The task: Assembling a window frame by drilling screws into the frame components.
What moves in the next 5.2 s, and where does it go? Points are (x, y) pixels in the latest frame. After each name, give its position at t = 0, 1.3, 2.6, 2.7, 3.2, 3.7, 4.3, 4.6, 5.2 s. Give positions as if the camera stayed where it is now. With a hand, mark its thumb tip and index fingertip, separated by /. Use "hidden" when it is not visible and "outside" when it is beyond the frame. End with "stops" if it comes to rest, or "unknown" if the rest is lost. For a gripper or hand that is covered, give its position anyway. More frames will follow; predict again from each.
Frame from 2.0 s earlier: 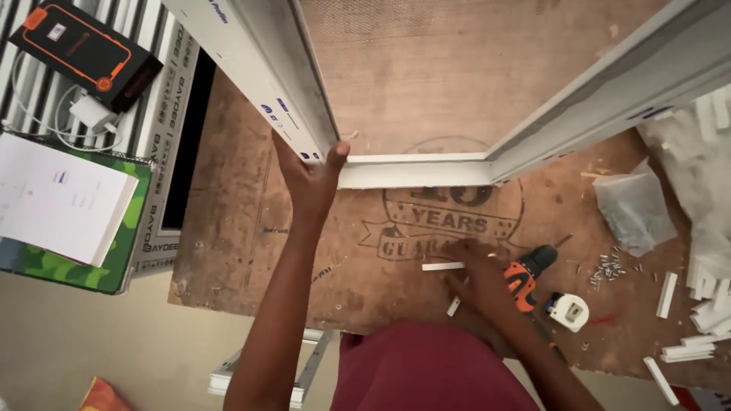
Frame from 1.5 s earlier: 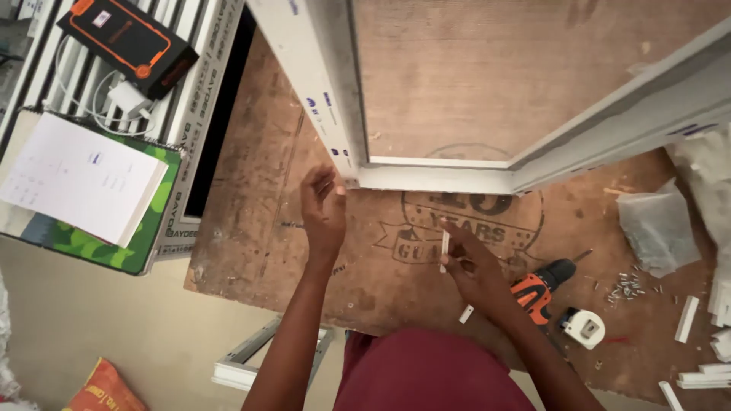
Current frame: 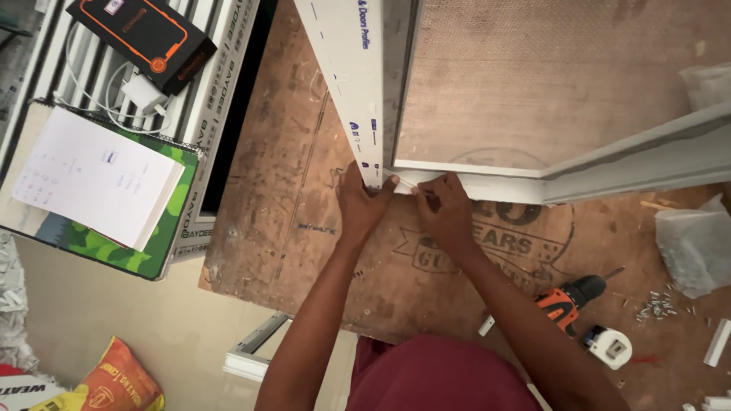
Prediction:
left hand: (396, 178)/(375, 166) (406, 169)/(378, 161) (410, 174)/(367, 164) (408, 174)/(363, 163) (405, 174)/(354, 163) (404, 174)/(354, 160) (410, 177)/(364, 164) stops
right hand: (414, 190)/(423, 188) (415, 185)/(421, 183) (424, 195)/(420, 181) (423, 196)/(420, 181) (421, 193)/(416, 178) (422, 196)/(419, 179) (426, 197)/(425, 181) (433, 210)/(433, 188) (640, 318)/(653, 322)

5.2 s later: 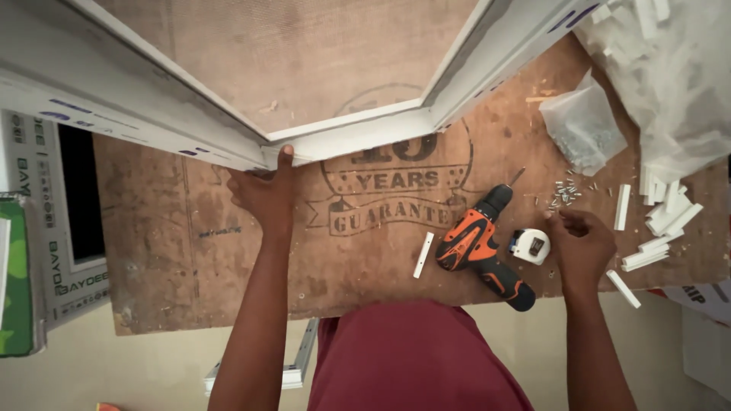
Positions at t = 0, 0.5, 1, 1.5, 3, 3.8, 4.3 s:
orange and black cordless drill: (471, 242) (471, 242) (471, 242) (471, 242) (416, 261) (284, 149) (285, 145)
right hand: (552, 213)/(564, 213) (555, 219)/(563, 213) (559, 202)/(559, 193) (533, 165)/(533, 162) (427, 301)/(435, 244) (292, 190)/(303, 146) (290, 184)/(306, 143)

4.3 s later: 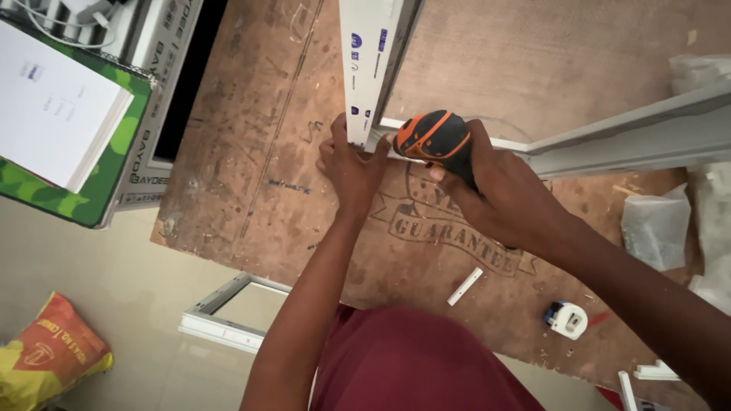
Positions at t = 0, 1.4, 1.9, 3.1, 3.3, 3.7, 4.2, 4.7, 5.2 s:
orange and black cordless drill: (436, 139) (421, 135) (419, 139) (417, 138) (417, 137) (411, 144) (459, 133) (527, 248) (497, 293)
left hand: (387, 145)/(350, 114) (389, 144)/(349, 125) (390, 145)/(350, 125) (389, 143)/(351, 123) (388, 144)/(354, 124) (390, 143)/(351, 124) (393, 146)/(348, 124) (405, 161)/(337, 124) (408, 160)/(352, 129)
right hand: (434, 175)/(455, 145) (428, 171)/(452, 126) (433, 172)/(453, 125) (429, 169)/(449, 133) (430, 169)/(449, 132) (434, 173)/(445, 139) (471, 177)/(490, 130) (534, 279)/(553, 257) (517, 325)/(529, 288)

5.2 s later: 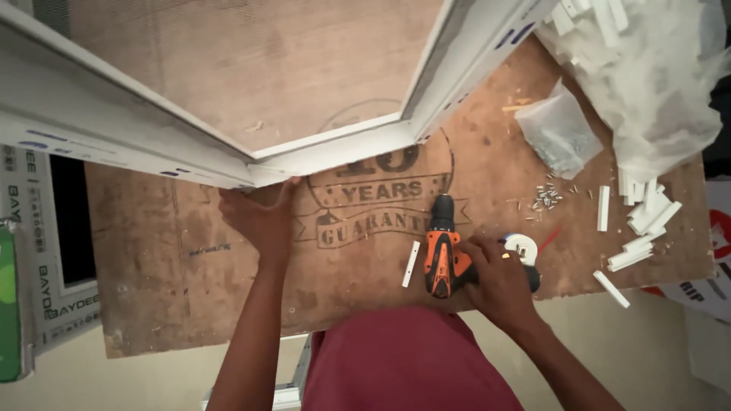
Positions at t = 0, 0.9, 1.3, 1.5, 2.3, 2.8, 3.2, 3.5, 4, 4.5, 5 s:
orange and black cordless drill: (445, 258) (444, 256) (444, 256) (444, 256) (444, 256) (440, 258) (350, 219) (282, 167) (259, 154) (244, 156) (239, 148)
left hand: (298, 180)/(230, 179) (289, 178)/(225, 179) (263, 182)/(220, 175) (264, 182)/(221, 176) (263, 181)/(223, 177) (261, 181)/(221, 175) (261, 184)/(221, 174) (262, 183)/(221, 175) (261, 182)/(224, 173) (260, 183)/(225, 174) (260, 188)/(229, 178)
right hand: (466, 284)/(460, 246) (508, 202)/(505, 194) (464, 167)/(464, 160) (464, 167)/(464, 160) (457, 253)/(459, 203) (445, 289)/(449, 230) (361, 263)/(363, 203) (286, 213)/(301, 170) (262, 192)/(275, 150) (247, 193)/(257, 147) (249, 186)/(254, 140)

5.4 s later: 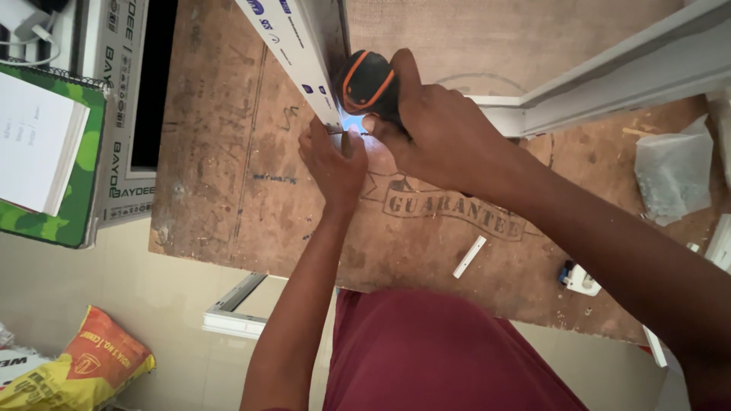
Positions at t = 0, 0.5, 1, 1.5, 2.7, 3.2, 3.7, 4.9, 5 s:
orange and black cordless drill: (369, 83) (367, 85) (367, 90) (392, 96) (524, 259) (530, 251) stops
short white plastic strip: (469, 257) (469, 257) (469, 257) (469, 257) (469, 257) (471, 243) (434, 156) (391, 120) (393, 123)
left hand: (354, 131)/(330, 116) (354, 130)/(331, 115) (353, 130)/(329, 113) (358, 127)/(332, 114) (484, 252)/(489, 230) (474, 232)/(470, 220) (410, 184)/(407, 161) (378, 151)/(392, 114) (379, 150)/(392, 115)
right hand: (375, 126)/(402, 80) (370, 127)/(397, 79) (373, 130)/(398, 80) (399, 142)/(423, 87) (545, 274)/(556, 247) (501, 260)/(513, 238) (455, 179)/(457, 163) (413, 137)/(408, 119) (416, 135)/(409, 123)

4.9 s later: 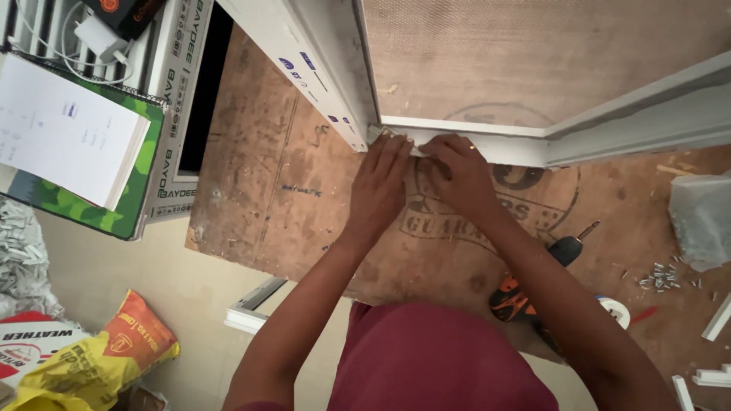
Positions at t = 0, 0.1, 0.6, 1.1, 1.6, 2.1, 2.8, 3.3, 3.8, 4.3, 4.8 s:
short white plastic strip: (683, 393) (683, 393) (683, 393) (683, 393) (683, 393) (683, 393) (639, 294) (429, 138) (413, 141) (410, 145) (409, 146)
right hand: (429, 163)/(425, 146) (432, 162)/(425, 150) (428, 164)/(425, 148) (427, 163)/(422, 145) (426, 165)/(424, 145) (549, 262)/(551, 238) (679, 320)/(688, 317) (450, 147)/(455, 145) (431, 151)/(437, 146) (443, 166)/(432, 148) (444, 167)/(430, 149)

